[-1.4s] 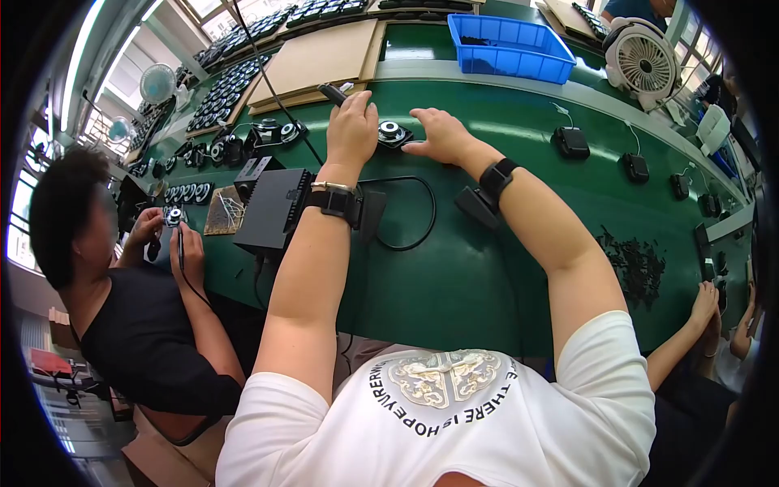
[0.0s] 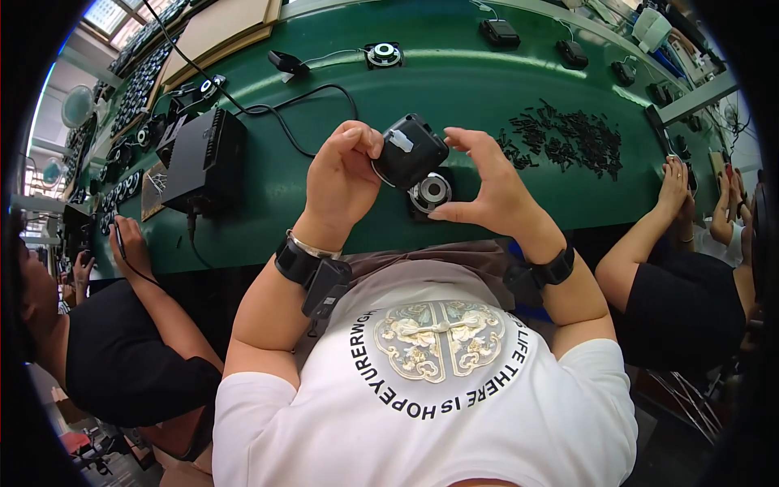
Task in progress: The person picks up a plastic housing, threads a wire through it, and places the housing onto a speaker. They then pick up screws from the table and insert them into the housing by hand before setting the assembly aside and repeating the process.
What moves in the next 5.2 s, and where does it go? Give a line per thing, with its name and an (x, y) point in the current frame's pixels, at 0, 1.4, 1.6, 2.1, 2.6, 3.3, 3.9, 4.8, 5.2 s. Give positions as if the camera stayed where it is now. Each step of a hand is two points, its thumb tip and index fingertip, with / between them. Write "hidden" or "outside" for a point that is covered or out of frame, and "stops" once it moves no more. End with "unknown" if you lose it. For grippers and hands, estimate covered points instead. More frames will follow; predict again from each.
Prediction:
black plastic housing: (410, 151) (446, 193) (443, 189) (443, 193) (445, 203) (437, 200) (421, 201) stops
speaker on black base: (430, 192) (423, 208) (421, 206) hidden hidden hidden hidden hidden hidden
left hand: (348, 134)/(362, 140) (431, 174)/(427, 173) (428, 159)/(429, 163) (431, 192)/(422, 147) (433, 226)/(436, 145) (416, 228)/(420, 185) (422, 228)/(428, 186) (421, 232)/(437, 192) (423, 231)/(440, 193)
right hand: (434, 211)/(442, 141) (442, 216)/(433, 158) (440, 216)/(432, 157) (449, 216)/(433, 161) (460, 226)/(438, 173) (445, 232)/(436, 175) (493, 198)/(497, 170) (442, 174)/(445, 167) (454, 174)/(454, 168)

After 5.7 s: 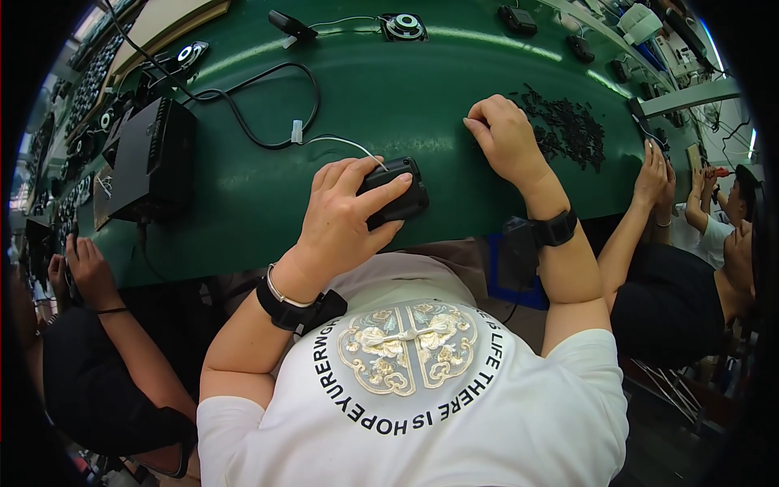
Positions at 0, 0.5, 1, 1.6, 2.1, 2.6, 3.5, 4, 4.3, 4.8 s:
right hand: (468, 121)/(472, 112) (423, 204)/(425, 200) (421, 202)/(428, 197) (416, 208)/(429, 190) (465, 145)/(465, 134) (390, 219)/(390, 214) (485, 97)/(490, 96) (450, 115)/(449, 116) (476, 94)/(476, 89) (420, 150)/(424, 144)

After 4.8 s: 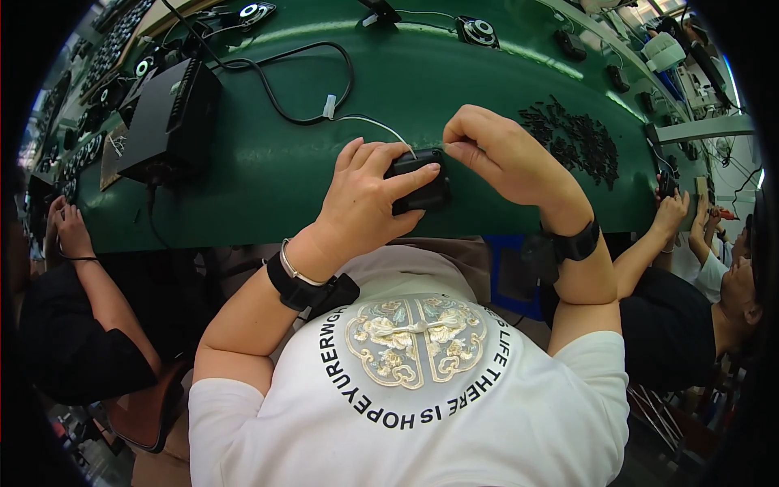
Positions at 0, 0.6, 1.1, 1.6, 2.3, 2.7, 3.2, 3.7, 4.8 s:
black plastic housing: (417, 180) (421, 187) (414, 158) outside outside stops
black plastic housing: hidden hidden (202, 26) (202, 26) (202, 26) (202, 26) (202, 26) (202, 26) (411, 67)
speaker on black base: (254, 13) (254, 13) (254, 13) (254, 13) (254, 13) (254, 13) (254, 13) (288, 9) (412, 147)
left hand: (411, 211)/(433, 174) (414, 217)/(428, 182) (403, 189)/(428, 146) outside outside outside (325, 174)/(338, 152) (296, 122)/(306, 97) (394, 64)/(375, 61)
right hand: (450, 146)/(455, 141) (402, 161)/(410, 152) (495, 166)/(506, 163) (522, 199)/(534, 205) (541, 199)/(549, 202) (451, 40)/(447, 19) (295, 25)/outside (315, 35)/(316, 9) (399, 180)/(427, 120)

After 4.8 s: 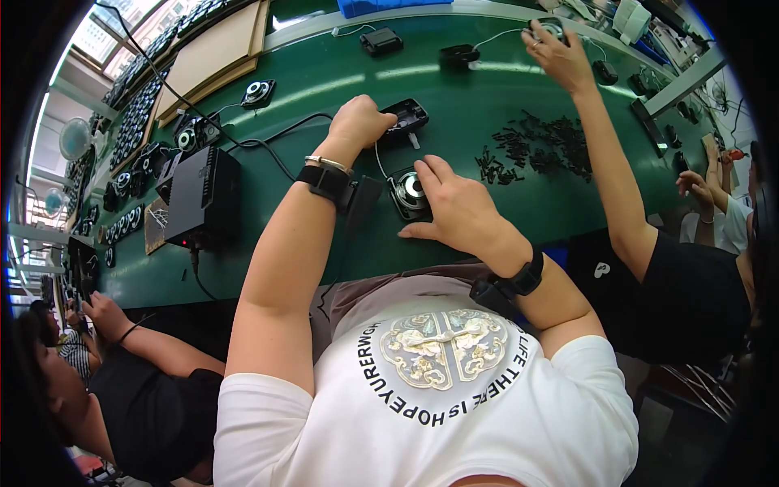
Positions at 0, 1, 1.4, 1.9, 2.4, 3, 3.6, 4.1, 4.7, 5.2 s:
black plastic housing: (403, 118) (435, 181) (419, 191) (425, 180) (427, 163) (431, 188) (424, 200) (423, 200) (417, 201) (405, 219)
left hand: (388, 118)/(373, 117) (406, 200)/(412, 199) (415, 169)/(412, 147) (424, 153)/(420, 149) (422, 137)/(414, 140) (423, 175)/(420, 151) (419, 225)/(434, 141) (415, 230)/(434, 148) (412, 229)/(414, 194) (408, 234)/(407, 201)
right hand: (412, 220)/(424, 163) (423, 224)/(419, 149) (418, 224)/(416, 154) (436, 208)/(418, 148) (435, 180)/(432, 132) (430, 210)/(441, 161) (439, 226)/(440, 175) (439, 234)/(433, 175) (409, 239)/(422, 182) (384, 202)/(388, 194)

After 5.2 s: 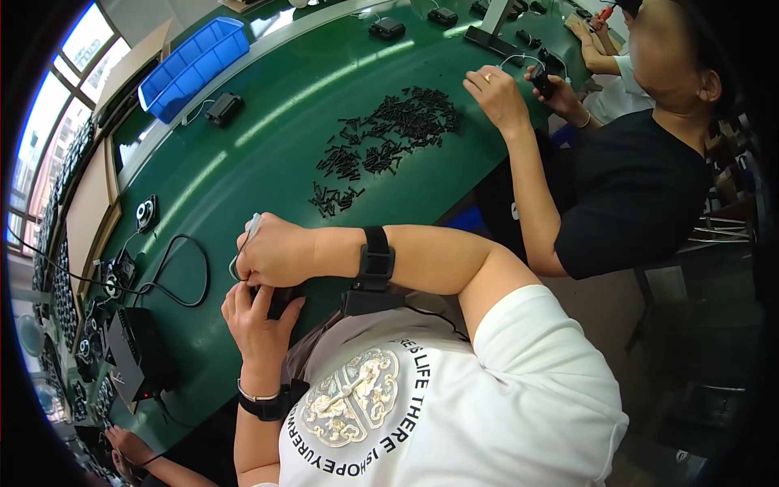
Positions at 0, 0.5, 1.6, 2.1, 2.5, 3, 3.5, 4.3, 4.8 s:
black plastic housing: (275, 296) (286, 276) (294, 278) stops
left hand: (292, 302)/(272, 276) (295, 300)/(282, 266) (302, 302)/(297, 266) (302, 303)/(297, 267) (302, 301)/(297, 267) (303, 300)/(297, 266) (303, 300)/(297, 265) (304, 300)/(297, 267) (306, 299)/(299, 270)
right hand: (254, 288)/(257, 277) (334, 198)/(327, 192) (295, 248)/(295, 242) (325, 194)/(316, 188) (319, 189)/(319, 183) (316, 200)/(318, 196) (320, 272)/(321, 270) (317, 163)/(325, 157) (304, 280)/(295, 279)

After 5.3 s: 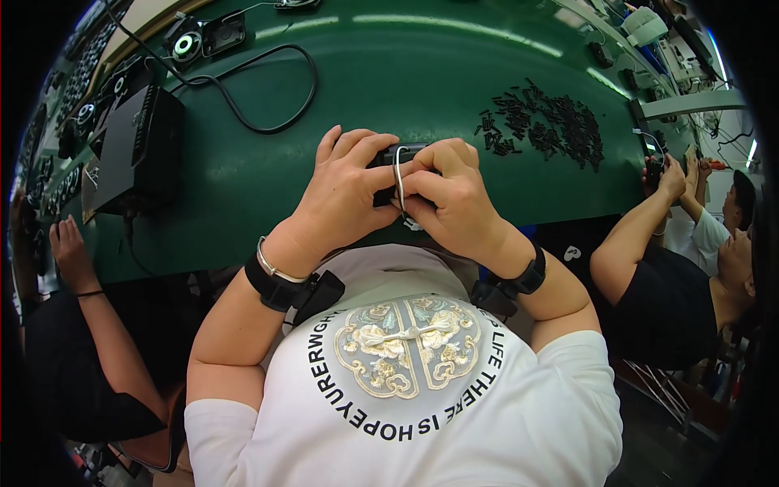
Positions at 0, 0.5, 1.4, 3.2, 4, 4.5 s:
black plastic housing: (399, 173) (418, 175) (407, 176) (544, 20) outside outside
speaker on black base: (186, 46) (186, 46) (186, 46) (186, 46) (186, 46) (133, 52)
left hand: (394, 204)/(416, 172) (392, 206)/(420, 171) (393, 204)/(416, 177) (515, 27)/(516, 26) (288, 227)/(300, 214) (290, 227)/(302, 216)
right hand: (411, 196)/(408, 190) (483, 112)/(496, 109) (387, 144)/(397, 136) (552, 186)/(555, 188) (232, 18)/(242, 10) (230, 20)/(242, 14)

